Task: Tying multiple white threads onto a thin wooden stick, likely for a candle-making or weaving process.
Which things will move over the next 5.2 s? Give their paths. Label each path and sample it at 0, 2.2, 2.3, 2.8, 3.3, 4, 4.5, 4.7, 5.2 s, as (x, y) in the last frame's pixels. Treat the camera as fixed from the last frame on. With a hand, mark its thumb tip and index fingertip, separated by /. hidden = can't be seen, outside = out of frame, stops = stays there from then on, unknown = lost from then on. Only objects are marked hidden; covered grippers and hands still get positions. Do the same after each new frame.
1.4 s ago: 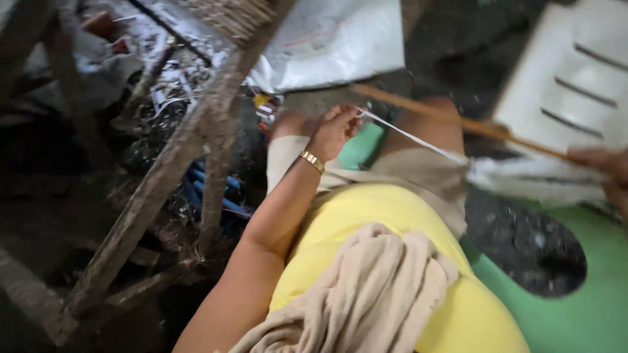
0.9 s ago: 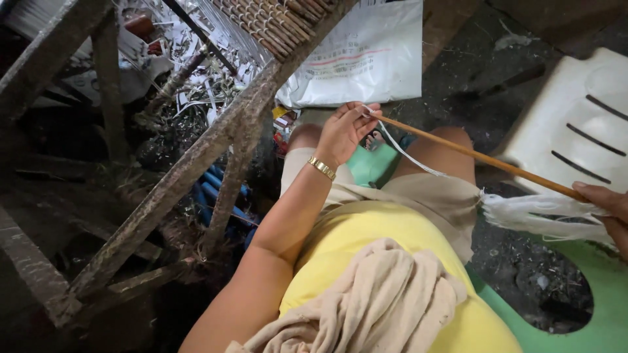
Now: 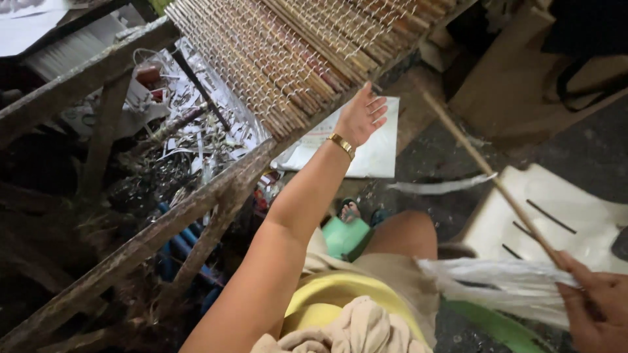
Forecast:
thin wooden stick: (535, 232) (521, 226) (527, 240) (465, 187) (513, 284) (559, 293) (527, 266) (541, 273) (573, 250)
bundle of white threads: (500, 284) (498, 281) (494, 275) (476, 229) (457, 303) (503, 285) (486, 281) (491, 291) (528, 291)
left hand: (369, 84)/(377, 95) (408, 104)/(443, 114) (435, 145)/(469, 145) (449, 170)/(465, 168) (506, 274)/(478, 299) (401, 160)/(426, 159) (519, 279)/(517, 265) (521, 278)/(526, 272) (504, 260)/(526, 260)
right hand: (562, 284)/(568, 254) (532, 284)/(545, 275) (544, 289)/(548, 266) (565, 288)/(562, 272) (518, 314)/(529, 286) (529, 289)/(528, 268) (557, 285)/(549, 269) (554, 284)/(555, 272) (583, 280)/(591, 270)

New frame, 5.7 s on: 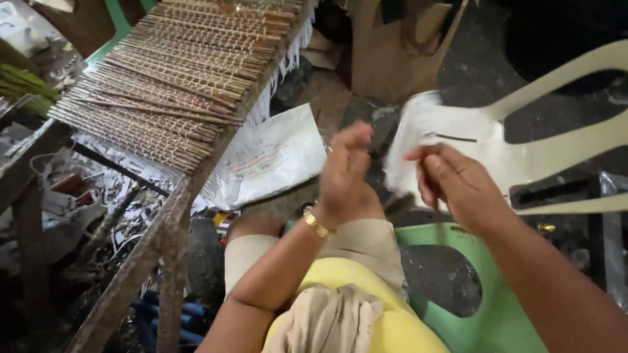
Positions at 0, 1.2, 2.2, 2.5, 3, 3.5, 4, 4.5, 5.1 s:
thin wooden stick: (430, 162) (411, 172) (418, 170) (404, 174) (414, 165) (403, 170) (420, 168) (428, 168) (419, 162)
bundle of white threads: (410, 139) (410, 198) (392, 209) (392, 203) (405, 200) (403, 204) (406, 205) (411, 204) (401, 209)
left hand: (356, 154)/(362, 129) (367, 175)/(370, 168) (379, 171)/(385, 169) (389, 180)/(388, 185) (375, 157)/(380, 162) (403, 186)/(400, 173) (381, 170)/(388, 171) (368, 170)/(376, 167) (367, 155)/(375, 166)
right hand: (432, 159)/(410, 162) (413, 172)/(403, 163) (413, 173)/(421, 169) (402, 178)/(411, 173) (427, 162)/(421, 161) (421, 170)/(418, 174) (420, 173)/(419, 168) (426, 176)/(421, 163) (420, 170)/(408, 152)

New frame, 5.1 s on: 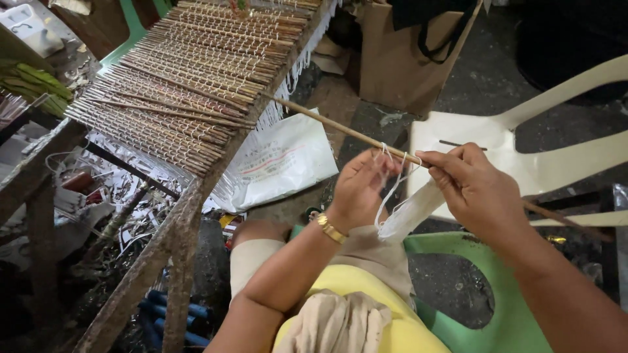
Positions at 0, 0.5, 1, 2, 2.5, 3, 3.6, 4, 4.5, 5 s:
thin wooden stick: (432, 165) (434, 151) (433, 160) (454, 150) (467, 146) (423, 158) (409, 167) (405, 161) (394, 153) (392, 159)
bundle of white threads: (412, 211) (419, 199) (413, 213) (435, 200) (452, 204) (424, 206) (413, 207) (421, 207) (419, 199) (422, 206)
left hand: (379, 157)/(388, 168) (317, 131)/(328, 129) (354, 143)/(367, 149) (329, 129)/(342, 143) (370, 187)/(376, 194) (358, 135)/(376, 133) (406, 171)/(414, 176) (416, 177)/(418, 182) (393, 165)/(402, 164) (424, 183)/(428, 181)
right hand: (432, 173)/(420, 154) (448, 159)/(452, 156) (442, 165)/(430, 154) (469, 155)/(469, 143) (480, 150)/(481, 139) (457, 166)/(449, 158) (438, 175)/(439, 174) (441, 173)/(437, 171) (442, 170)/(437, 164) (444, 173)/(433, 169)

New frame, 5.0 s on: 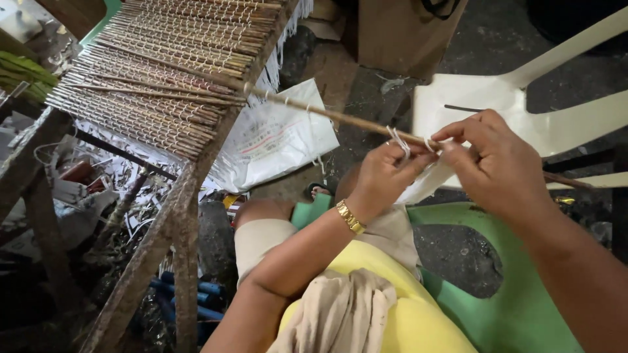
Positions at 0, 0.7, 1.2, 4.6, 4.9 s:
thin wooden stick: (392, 132) (393, 130) (397, 123) (439, 89) (456, 125)
bundle of white threads: (427, 181) (424, 185) (418, 190) (448, 171) (463, 205)
left hand: (428, 156)/(432, 154) (374, 136)/(384, 143) (347, 121)/(356, 132) (347, 164)/(362, 131) (443, 167)/(448, 165)
right hand: (450, 145)/(438, 140) (439, 145)/(442, 141) (439, 141)/(437, 135) (523, 134)/(502, 111) (507, 162)/(485, 132)

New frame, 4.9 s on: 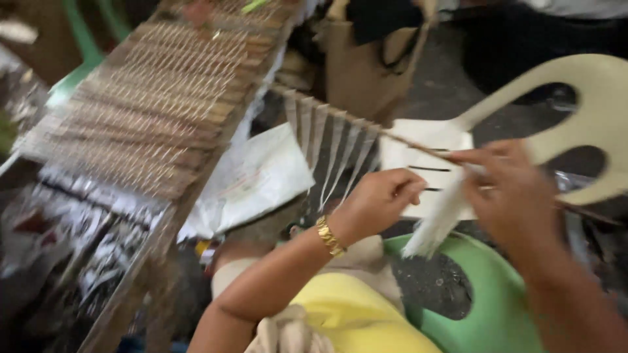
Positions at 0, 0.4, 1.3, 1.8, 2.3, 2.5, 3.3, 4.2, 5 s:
thin wooden stick: (427, 150) (350, 134) (353, 135) (347, 131) (333, 132) (354, 141) (301, 112) (312, 124) (324, 118)
bundle of white threads: (442, 216) (432, 200) (437, 203) (439, 194) (427, 200) (424, 193) (422, 193) (421, 194) (414, 182)
left hand: (422, 185)/(425, 184) (386, 150)/(397, 154) (422, 177)/(423, 176) (426, 173)/(427, 173) (435, 176)/(431, 171) (425, 165)/(426, 165) (427, 180)/(433, 178) (379, 154)/(389, 145) (331, 138)/(340, 131)
right hand: (471, 177)/(451, 154) (442, 175)/(445, 166) (456, 163)/(447, 151) (453, 160)/(445, 158) (449, 162)/(438, 154) (444, 164)/(439, 155) (451, 163)/(446, 166) (445, 165)/(435, 156) (450, 161)/(449, 158)

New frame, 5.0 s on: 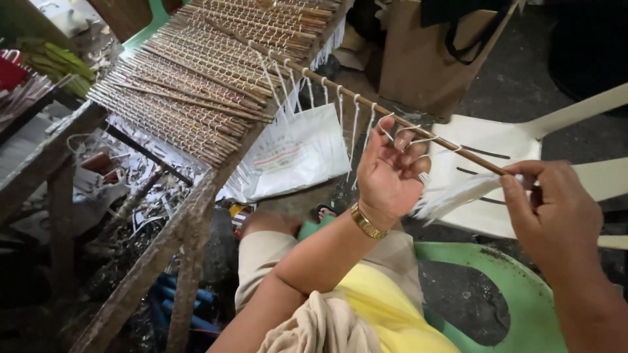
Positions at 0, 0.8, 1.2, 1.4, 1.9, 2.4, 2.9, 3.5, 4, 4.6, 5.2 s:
thin wooden stick: (373, 106) (392, 113) (378, 113) (372, 112) (371, 107) (369, 102) (265, 79) (78, 96) (97, 107) (103, 124) (66, 130)
bundle of white threads: (459, 193) (486, 193) (467, 205) (467, 214) (477, 205) (470, 214) (463, 202) (399, 224) (365, 241) stops
left hand: (377, 131)/(388, 125) (447, 194)/(463, 195) (464, 165)/(476, 161) (483, 189)/(485, 191) (479, 189)/(482, 188) (467, 173)/(474, 181) (381, 118)/(394, 119) (171, 98)/(208, 97) (246, 116)/(261, 109) (242, 130)/(265, 144) (206, 160)/(223, 173)
right hand: (509, 178)/(508, 174) (522, 178)/(523, 166) (518, 178)/(505, 175) (508, 181)/(504, 176) (513, 177)/(500, 175) (513, 185)/(503, 170) (535, 181)/(523, 169) (347, 238)/(350, 228) (301, 128)/(281, 108) (295, 127)/(271, 116) (276, 123)/(255, 115)

